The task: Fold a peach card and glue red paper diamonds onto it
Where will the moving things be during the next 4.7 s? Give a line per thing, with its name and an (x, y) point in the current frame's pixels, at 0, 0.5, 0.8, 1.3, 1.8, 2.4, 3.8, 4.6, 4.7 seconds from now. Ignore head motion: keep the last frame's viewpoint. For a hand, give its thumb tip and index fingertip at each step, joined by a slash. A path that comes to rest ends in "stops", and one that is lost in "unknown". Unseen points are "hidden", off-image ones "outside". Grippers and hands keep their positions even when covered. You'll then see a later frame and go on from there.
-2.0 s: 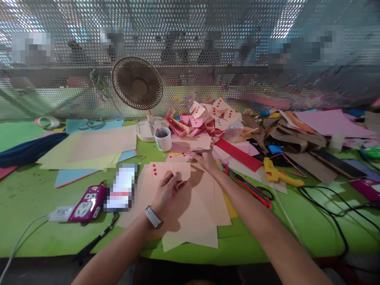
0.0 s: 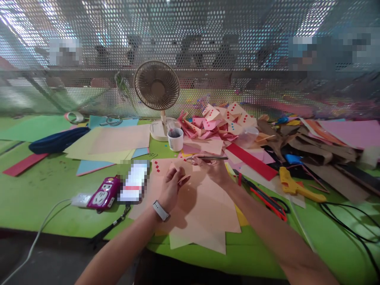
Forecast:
peach card with red diamonds: (172, 167) (172, 167) (173, 167) (173, 166) (173, 166) (171, 167) (177, 172) (175, 180) (176, 180)
metal tweezers: (209, 158) (209, 158) (210, 158) (208, 158) (212, 157) (212, 154) (202, 167) (215, 153) (223, 161)
right hand: (194, 160)/(192, 158) (194, 160)/(191, 159) (194, 160)/(192, 158) (192, 162)/(191, 160) (196, 158)/(195, 156) (202, 151)/(201, 151) (191, 175)/(185, 163) (211, 147)/(200, 148) (212, 155)/(203, 156)

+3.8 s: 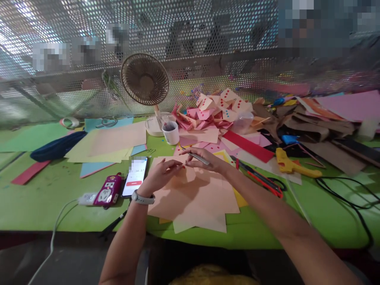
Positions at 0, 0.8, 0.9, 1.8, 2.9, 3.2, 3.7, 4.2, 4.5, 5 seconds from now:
peach card with red diamonds: (173, 164) (173, 171) (173, 171) (180, 171) (182, 171) (182, 171) (183, 171) (183, 171) (185, 172) (191, 176)
metal tweezers: (197, 157) (199, 145) (204, 152) (215, 159) (219, 159) (222, 158) (225, 158) (229, 157) (226, 165) (238, 174)
left hand: (181, 167)/(185, 167) (181, 165)/(181, 168) (180, 165)/(180, 168) (185, 164)/(185, 167) (186, 165)/(186, 167) (187, 165)/(187, 166) (187, 165)/(186, 168) (187, 167)/(186, 171) (191, 170)/(190, 175) (198, 175)/(195, 180)
right hand: (187, 165)/(180, 155) (202, 135)/(193, 138) (204, 144)/(197, 146) (201, 156)/(198, 160) (201, 158)/(199, 161) (202, 157)/(199, 160) (203, 157)/(200, 160) (208, 153)/(203, 156) (198, 167)/(193, 159) (198, 171)/(192, 161)

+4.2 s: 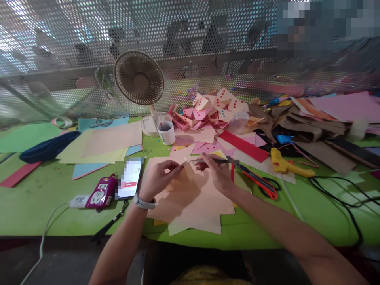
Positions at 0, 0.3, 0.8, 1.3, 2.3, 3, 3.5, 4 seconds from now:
peach card with red diamonds: (178, 172) (180, 173) (185, 177) (182, 162) (162, 160) (163, 162) stops
metal tweezers: (217, 161) (207, 166) (212, 169) (216, 162) (209, 175) stops
yellow hot glue gun: (286, 165) (286, 165) (286, 165) (286, 165) (286, 165) (280, 161) (230, 148) (202, 168)
left hand: (182, 168)/(181, 172) (186, 171)/(185, 176) (192, 176)/(190, 181) (181, 167)/(181, 159) (173, 158)/(172, 160) (175, 161)/(171, 168) (176, 162)/(175, 164) (180, 163)/(179, 168)
right hand: (203, 154)/(198, 157) (192, 168)/(188, 160) (193, 172)/(186, 162) (197, 163)/(192, 153) (209, 167)/(195, 162) (284, 169)/(280, 164) (223, 155)/(222, 155) (197, 174)/(201, 172)

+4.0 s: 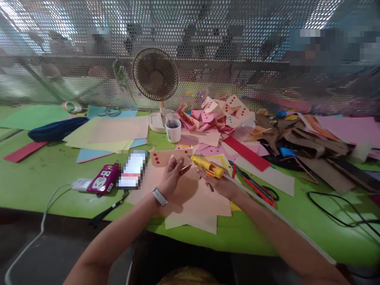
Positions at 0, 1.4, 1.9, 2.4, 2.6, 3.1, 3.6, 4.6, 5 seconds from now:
peach card with red diamonds: (170, 158) (172, 158) (173, 158) (170, 157) (170, 157) (170, 156) (161, 153) (152, 149) (151, 149)
metal tweezers: (209, 183) (209, 183) (209, 183) (209, 183) (209, 183) (209, 183) (209, 183) (206, 154) (199, 144)
yellow hot glue gun: (207, 166) (206, 167) (235, 161) (262, 154) (279, 168) (284, 176) (286, 180) stops
left hand: (186, 159)/(183, 164) (187, 160)/(187, 160) (187, 161)/(186, 161) (183, 159)/(179, 163) (184, 158)/(177, 164) (183, 157)/(176, 161) (174, 154)/(170, 157) (164, 148)/(161, 152) (163, 148)/(160, 151)

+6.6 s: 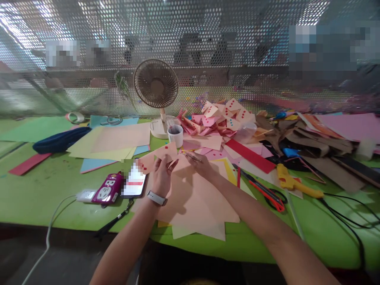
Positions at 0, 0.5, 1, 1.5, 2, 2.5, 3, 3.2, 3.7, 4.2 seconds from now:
peach card with red diamonds: (158, 157) (158, 157) (158, 157) (159, 157) (159, 157) (165, 161) (167, 160) stops
metal tweezers: (193, 157) (193, 154) (194, 155) (193, 156) (195, 153) (204, 171) (205, 179) stops
left hand: (168, 155)/(167, 155) (169, 155)/(168, 155) (169, 155)/(168, 154) (170, 156)/(168, 156) (170, 156)/(169, 156) (176, 159)/(176, 160) (180, 161)/(181, 161) (179, 160)/(180, 164) stops
right hand: (187, 157)/(183, 153) (189, 155)/(185, 152) (190, 154)/(186, 152) (188, 156)/(183, 154) (191, 153)/(187, 152) (197, 170)/(188, 161) (197, 177)/(188, 167) (197, 177)/(187, 167) (197, 178)/(186, 170) (197, 177)/(186, 170)

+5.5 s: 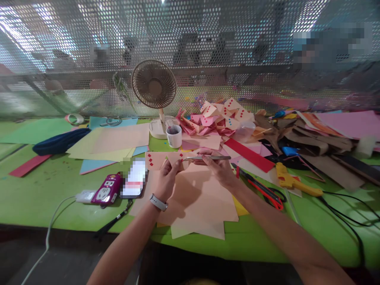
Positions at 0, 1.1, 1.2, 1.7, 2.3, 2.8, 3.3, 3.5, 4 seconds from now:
peach card with red diamonds: (166, 160) (169, 161) (169, 161) (169, 161) (176, 161) (175, 164) (177, 168) (173, 167) (166, 166)
metal tweezers: (208, 158) (209, 157) (209, 157) (214, 156) (211, 161) (210, 161) (201, 160) (217, 159) (231, 154)
left hand: (180, 161)/(181, 158) (183, 162)/(183, 159) (182, 162)/(183, 159) (183, 163)/(183, 160) (189, 166)/(189, 161) (190, 167)/(190, 163) (194, 170)/(193, 168) (189, 167)/(189, 167) (178, 160)/(178, 160)
right hand: (203, 157)/(200, 154) (205, 156)/(201, 156) (204, 157)/(201, 157) (207, 154)/(205, 153) (199, 164)/(196, 155) (198, 163)/(194, 155) (201, 169)/(190, 166) (209, 163)/(202, 158) (221, 149)/(216, 145)

